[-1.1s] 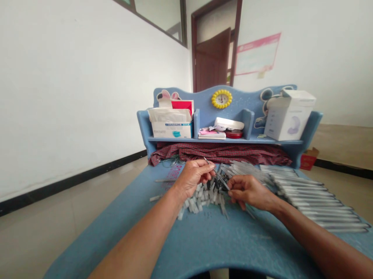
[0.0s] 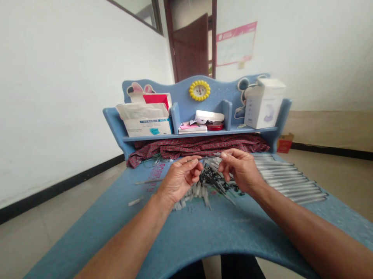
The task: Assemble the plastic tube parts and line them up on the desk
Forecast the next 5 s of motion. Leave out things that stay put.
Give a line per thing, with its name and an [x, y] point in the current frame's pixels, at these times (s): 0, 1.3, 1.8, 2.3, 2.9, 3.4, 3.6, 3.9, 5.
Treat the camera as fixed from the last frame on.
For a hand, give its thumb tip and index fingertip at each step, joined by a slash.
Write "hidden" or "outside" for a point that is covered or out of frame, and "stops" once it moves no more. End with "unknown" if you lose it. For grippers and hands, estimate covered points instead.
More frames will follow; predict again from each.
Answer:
thin black pen refill: [209, 157] [225, 159] [225, 163] [220, 166] [222, 168] [230, 162] [233, 161] [233, 166] [229, 167]
left hand: [200, 163]/[200, 159] [207, 179]/[210, 178] [206, 183]/[208, 184] [203, 183]/[206, 185] [204, 182]/[207, 183] [213, 176]/[214, 181] [217, 174]/[219, 178] unknown
right hand: [222, 155]/[222, 159] [235, 148]/[236, 152] [232, 154]/[232, 157] [231, 157]/[229, 159] [231, 157]/[229, 159] [239, 150]/[236, 153] [241, 150]/[237, 154] [242, 150]/[238, 153] [235, 155]/[230, 158]

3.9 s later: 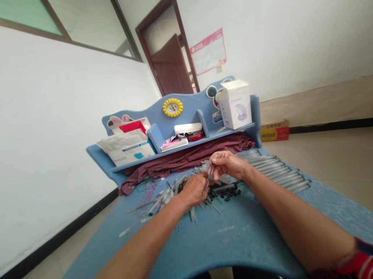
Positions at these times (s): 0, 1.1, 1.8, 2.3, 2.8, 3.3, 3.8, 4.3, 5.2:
thin black pen refill: [207, 178] [204, 180] [206, 183] [207, 185] [207, 186] [207, 185] [206, 181] [207, 177] [210, 171]
right hand: [212, 161]/[212, 164] [206, 168]/[205, 170] [207, 168]/[209, 173] [207, 169]/[209, 173] [208, 171]/[209, 173] [208, 172]/[207, 174] [208, 173]/[205, 174] [207, 176]/[204, 174] [216, 158]/[214, 155]

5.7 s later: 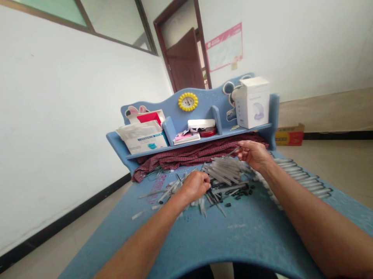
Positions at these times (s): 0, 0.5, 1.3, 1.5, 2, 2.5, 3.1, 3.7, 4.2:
thin black pen refill: [231, 153] [231, 152] [232, 150] [231, 151] [215, 165] [212, 171] hidden hidden hidden
translucent plastic pen barrel: hidden hidden hidden [214, 167] [196, 193] [191, 205] [184, 200] [179, 193] [184, 198]
left hand: [208, 186]/[211, 189] [222, 179]/[226, 179] [230, 176]/[232, 176] [220, 169]/[222, 168] [205, 185]/[206, 183] [208, 188]/[207, 185] [193, 182]/[194, 180] [186, 178]/[187, 178] [193, 185]/[194, 182]
right hand: [240, 145]/[240, 144] [242, 142]/[243, 143] [244, 140]/[244, 140] [242, 141]/[242, 140] [226, 150]/[227, 151] [217, 161]/[218, 160] [201, 188]/[207, 191] [219, 192]/[219, 197] [235, 207]/[233, 212]

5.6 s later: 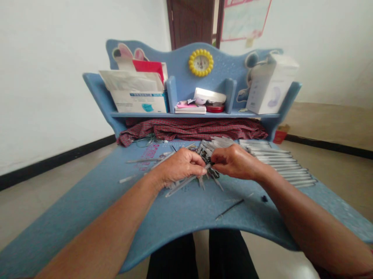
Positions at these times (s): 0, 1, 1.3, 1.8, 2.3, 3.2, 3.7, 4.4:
translucent plastic pen barrel: [185, 182] [185, 182] [185, 183] [183, 181] [183, 180] [183, 181] [183, 181] [201, 164]
right hand: [217, 166]/[217, 168] [216, 166]/[216, 167] [217, 168]/[216, 169] [214, 170]/[214, 170] [211, 170]/[210, 166] [206, 160]/[214, 171] stops

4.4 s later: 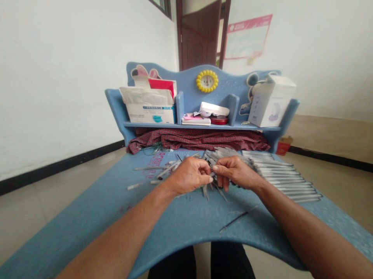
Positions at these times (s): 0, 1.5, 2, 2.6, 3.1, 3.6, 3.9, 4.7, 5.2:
translucent plastic pen barrel: [207, 173] [209, 163] [210, 171] [206, 177] [205, 178] [201, 172] [204, 167] [205, 162] [203, 160]
small black end plug: [212, 167] [214, 160] [227, 154] [223, 160] [223, 162] hidden hidden hidden hidden
clear plastic pen tip: hidden hidden hidden hidden hidden [184, 171] [184, 168] [185, 160] [186, 157]
left hand: [211, 180]/[209, 180] [207, 169]/[209, 167] [191, 167]/[187, 171] [178, 192]/[174, 192] [171, 192]/[175, 194] [182, 170]/[186, 171] [183, 166]/[184, 166] [187, 160]/[183, 162] [186, 157]/[184, 159]
right hand: [212, 169]/[219, 178] [210, 168]/[214, 174] [220, 160]/[220, 161] [215, 171]/[215, 167] [214, 173]/[214, 169] [212, 172]/[216, 168] [214, 168]/[217, 165] [217, 162]/[221, 159] [216, 165]/[218, 167]

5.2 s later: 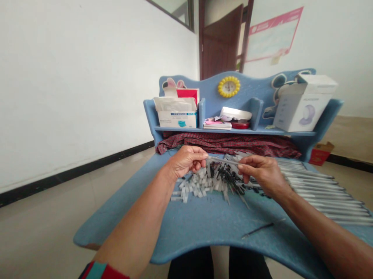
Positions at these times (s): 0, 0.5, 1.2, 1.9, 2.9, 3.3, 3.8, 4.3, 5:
translucent plastic pen barrel: [226, 161] [227, 160] [229, 161] [255, 159] [276, 159] [285, 160] stops
clear plastic pen tip: [209, 157] [210, 156] [212, 157] [241, 157] hidden hidden hidden hidden hidden
left hand: [209, 157]/[206, 159] [211, 155]/[207, 158] [213, 157]/[208, 161] [225, 161]/[220, 168] [220, 171]/[218, 174] [218, 175]/[217, 177] [219, 174]/[218, 178] [228, 171]/[233, 167] [231, 179]/[234, 180]
right hand: [238, 167]/[240, 169] [240, 165]/[243, 169] [239, 166]/[241, 170] [266, 162]/[262, 162] unknown

